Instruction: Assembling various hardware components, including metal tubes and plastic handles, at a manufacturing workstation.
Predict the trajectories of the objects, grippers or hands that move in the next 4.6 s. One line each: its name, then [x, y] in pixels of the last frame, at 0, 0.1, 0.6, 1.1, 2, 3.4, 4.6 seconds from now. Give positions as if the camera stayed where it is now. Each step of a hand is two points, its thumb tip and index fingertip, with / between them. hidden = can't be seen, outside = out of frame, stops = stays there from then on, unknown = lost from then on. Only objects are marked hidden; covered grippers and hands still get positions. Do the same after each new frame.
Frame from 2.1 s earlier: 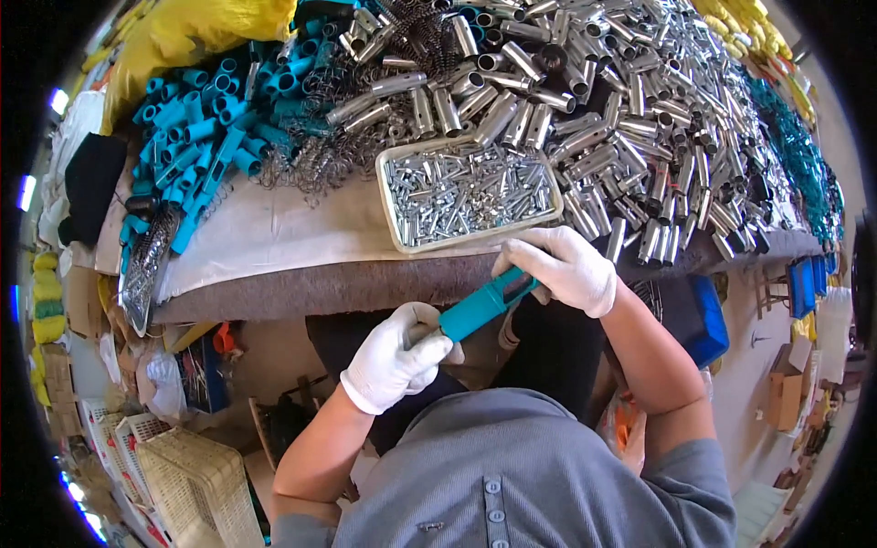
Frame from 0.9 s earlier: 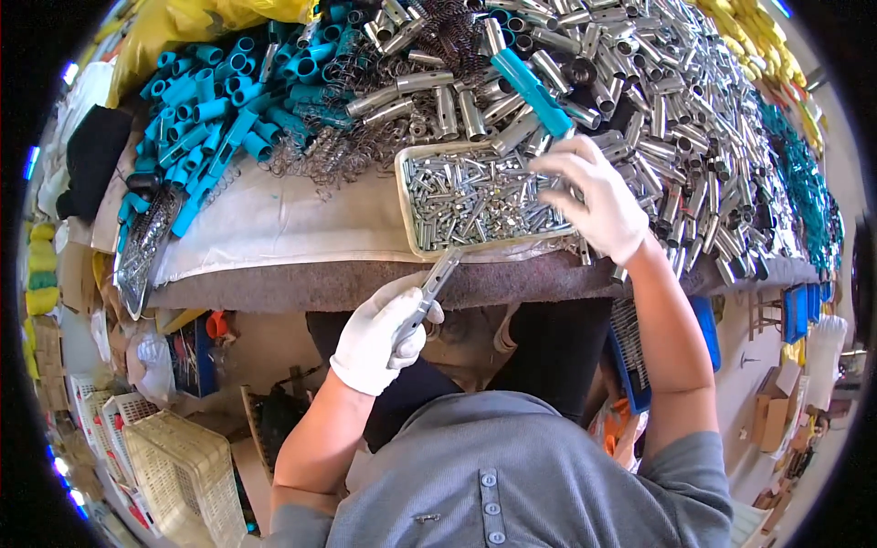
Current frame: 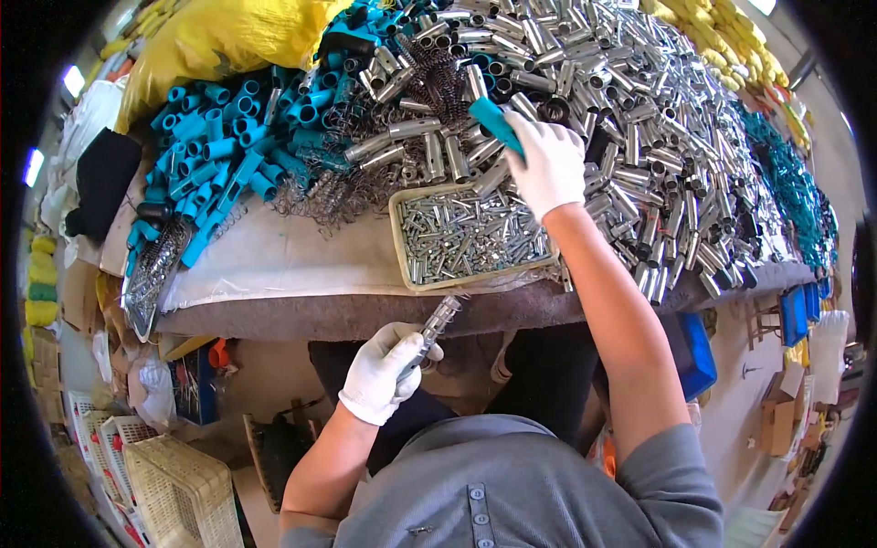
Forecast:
teal slotted plastic tube: [503, 130] [523, 148] [487, 343] [453, 374] [418, 327] [448, 333] [427, 321]
steel inner tube with holes: [430, 333] [416, 330] [442, 369] [466, 366] [424, 319] hidden [432, 396]
short wire coil spring: [449, 307] [429, 305] hidden hidden hidden hidden hidden
left hand: [412, 337]/[420, 339] [397, 335]/[407, 340] [437, 362]/[453, 350] [434, 345]/[461, 362] [400, 329]/[425, 322] [438, 357]/[447, 330] [415, 324]/[441, 322]
right hand: [511, 150]/[514, 115] [534, 170]/[528, 137] [517, 336]/[489, 317] [470, 339]/[458, 345] [474, 245]/[482, 239] [459, 347]/[444, 321] [443, 329]/[451, 323]

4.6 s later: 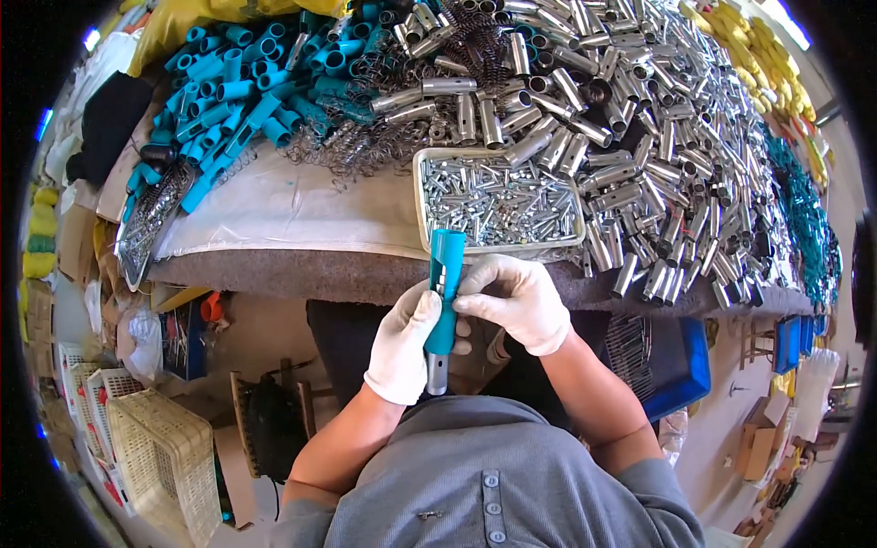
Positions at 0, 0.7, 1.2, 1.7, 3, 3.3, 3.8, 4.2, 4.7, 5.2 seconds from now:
teal slotted plastic tube: [443, 290] [456, 276] [418, 291] [429, 287] [435, 277] [432, 276] [439, 271] [457, 278] [479, 301] [498, 321]
steel inner tube with holes: [437, 371] [433, 371] [431, 370] [429, 377] [431, 366] [429, 368] [431, 378] [440, 385] [440, 394] [446, 412]
left hand: [429, 292]/[454, 293] [469, 295]/[456, 277] [414, 285]/[434, 299] [403, 275]/[449, 270] [408, 264]/[445, 278] [406, 265]/[457, 245] [416, 265]/[459, 273] [433, 272]/[475, 292] [464, 289]/[514, 285] [475, 302]/[519, 335]
right hand: [458, 301]/[467, 295] [474, 293]/[465, 293] [529, 213]/[523, 203] [526, 213]/[527, 209] [505, 218]/[502, 208] [521, 209]/[514, 202] [480, 284]/[486, 274] [474, 293]/[472, 289] [502, 316]/[482, 307] [523, 343]/[488, 340]

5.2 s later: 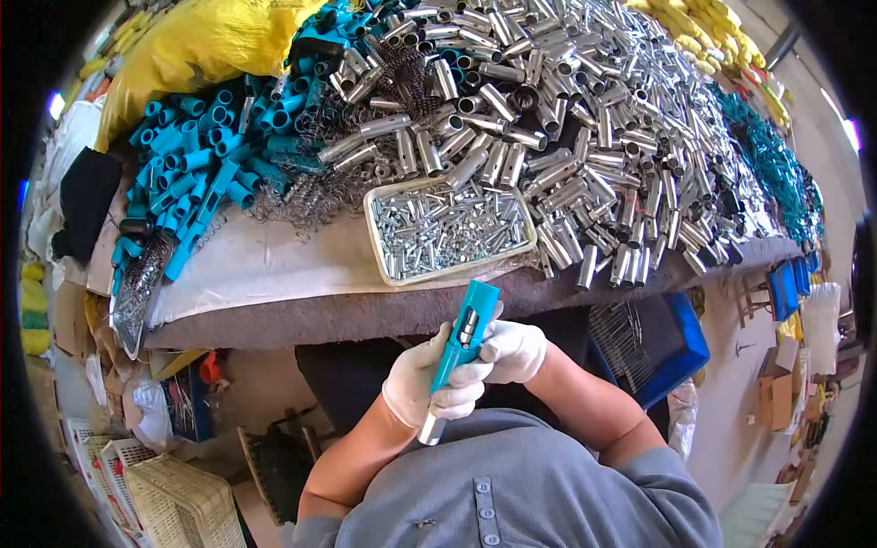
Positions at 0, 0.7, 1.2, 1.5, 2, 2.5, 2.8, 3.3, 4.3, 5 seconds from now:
teal slotted plastic tube: [465, 336] [381, 309] [339, 281] [375, 298] [413, 300] [464, 299] [428, 322] [379, 289] [309, 258] [408, 318]
steel inner tube with holes: [432, 427] [417, 374] [391, 367] [404, 385] [427, 386] hidden hidden hidden [353, 339] hidden
smooth black grip sleeve: hidden hidden hidden hidden hidden [539, 264] [459, 305] [378, 297] [314, 265] [403, 324]
long wire coil spring: hidden hidden hidden hidden hidden hidden hidden [432, 116] [299, 226] [438, 286]
left hand: [441, 322]/[487, 345] [353, 309]/[394, 302] [313, 285]/[345, 265] [350, 296]/[387, 296] [390, 295]/[423, 299] [467, 325]/[450, 286] [461, 343]/[416, 265] [409, 314]/[383, 296] [340, 270]/[333, 272] [423, 339]/[402, 313]
right hand: [492, 351]/[459, 355] [418, 391]/[408, 359] [439, 349]/[428, 320] [746, 224]/[749, 226] [737, 252]/[736, 262] [542, 284]/[536, 240] [473, 315]/[457, 291] [439, 109]/[433, 103] [331, 48]/[332, 26] [520, 292]/[501, 256]

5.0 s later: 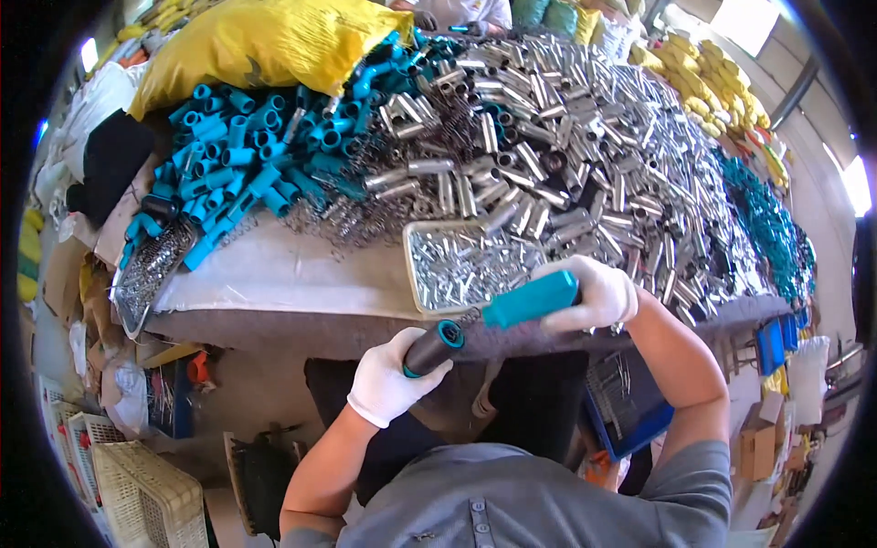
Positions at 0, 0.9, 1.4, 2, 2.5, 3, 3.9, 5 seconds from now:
teal slotted plastic tube: [436, 345] hidden hidden hidden hidden hidden hidden [470, 374]
smooth black grip sleeve: [430, 351] [474, 465] [461, 428] [478, 461] [457, 405] [443, 404] [452, 421] [467, 411]
teal pistol-grip handle: [532, 299] [527, 422] [537, 418] [528, 417] [531, 383] [516, 367] [522, 419] [468, 443]
left hand: [448, 366]/[430, 341] [474, 491]/[476, 478] [456, 442]/[449, 421] [474, 493]/[475, 485] [454, 419]/[447, 401] [458, 413]/[447, 396] [450, 438]/[455, 411] [467, 359]/[477, 340]
right hand: [544, 330]/[529, 298] [536, 428]/[536, 425] [524, 429]/[517, 435] [537, 426]/[529, 422] [575, 405]/[536, 381] [593, 354]/[560, 345] [544, 441]/[529, 404] [601, 300]/[602, 289]

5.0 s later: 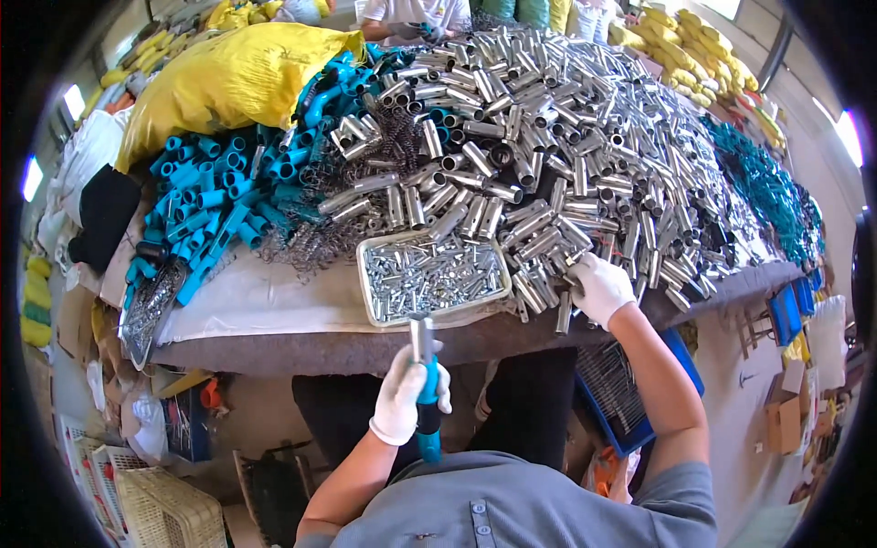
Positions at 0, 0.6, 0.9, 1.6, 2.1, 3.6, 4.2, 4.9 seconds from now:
teal slotted plastic tube: [428, 379] [427, 383] [388, 387] [344, 355] [323, 344] [441, 421] [448, 432] [444, 410]
steel inner tube with holes: [421, 338] [451, 364] [419, 369] [341, 325] [309, 316] [461, 413] [466, 423] [458, 398]
smooth black grip sleeve: [428, 416] hidden hidden [343, 380] [335, 370] hidden hidden hidden
teal pistol-grip handle: [430, 448] [372, 404] [325, 402] [342, 399] [353, 378] [369, 422] [370, 437] [346, 428]
stepped steel nozzle: [577, 278] [484, 331] [445, 337] [341, 292] [294, 284] hidden hidden hidden
ribbed black front grip: hidden hidden hidden hidden hidden [497, 404] [494, 419] [482, 386]
left hand: [419, 366]/[435, 345] [442, 390]/[452, 362] [415, 391]/[417, 357] [334, 343]/[360, 338] [301, 331]/[329, 315] [466, 425]/[468, 401] [474, 437]/[472, 419] [465, 408]/[456, 392]
right hand: [577, 290]/[577, 278] [488, 342]/[473, 322] [444, 356]/[434, 337] [383, 93]/[385, 92] [491, 163]/[504, 144] [516, 418]/[485, 380] [508, 415]/[489, 343] [511, 353]/[499, 351]

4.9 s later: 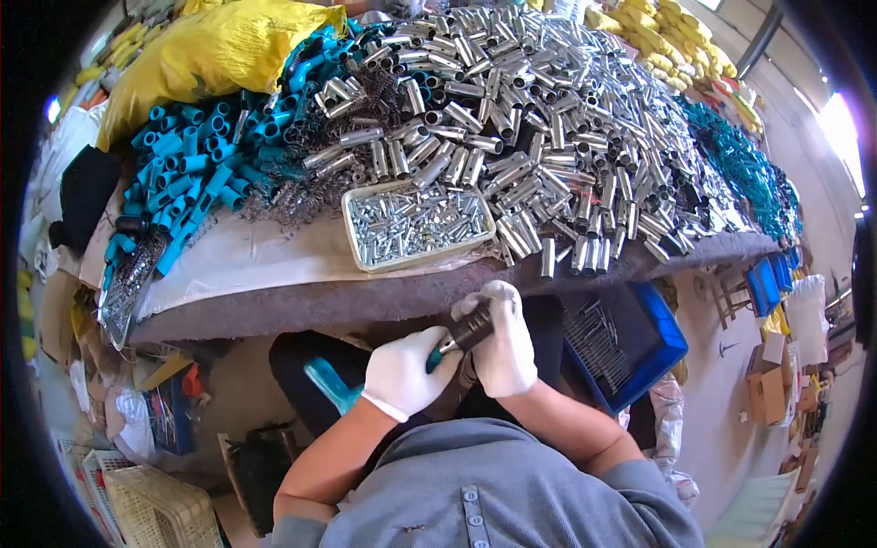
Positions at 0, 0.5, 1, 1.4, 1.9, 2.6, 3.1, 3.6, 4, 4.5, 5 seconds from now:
teal slotted plastic tube: [434, 359] [425, 362] [416, 366] [349, 336] [364, 381] hidden hidden hidden hidden hidden hidden
steel inner tube with holes: [448, 345] [440, 350] [431, 355] [314, 301] hidden hidden hidden hidden hidden hidden hidden
smooth black grip sleeve: hidden hidden hidden [386, 364] [403, 389] hidden hidden hidden hidden hidden hidden
teal pistol-grip handle: [333, 385] [387, 440] [347, 396] [433, 398] [463, 398] [463, 405] hidden hidden hidden hidden hidden
stepped steel nozzle: hidden [512, 317] [484, 300] [255, 247] hidden hidden hidden hidden hidden hidden hidden
ribbed black front grip: [473, 327] [485, 344] [459, 326] [284, 273] [334, 375] hidden hidden hidden hidden hidden hidden
left hand: [456, 355]/[445, 339] [466, 379]/[462, 384] [444, 361]/[432, 356] [316, 303]/[325, 281] [316, 346]/[319, 355] [434, 376]/[433, 388] [436, 358]/[434, 352] [422, 353]/[417, 347] [412, 352]/[410, 349] [418, 346]/[418, 344] [421, 356]/[413, 345]
right hand: [500, 291]/[487, 291] [517, 334]/[495, 336] [467, 321]/[465, 274] [432, 433]/[406, 355] [469, 422]/[469, 390] [464, 409]/[474, 391] [444, 381]/[445, 371] [437, 376]/[438, 371] [426, 355]/[424, 348] [430, 362]/[430, 356] [419, 352]/[417, 352]

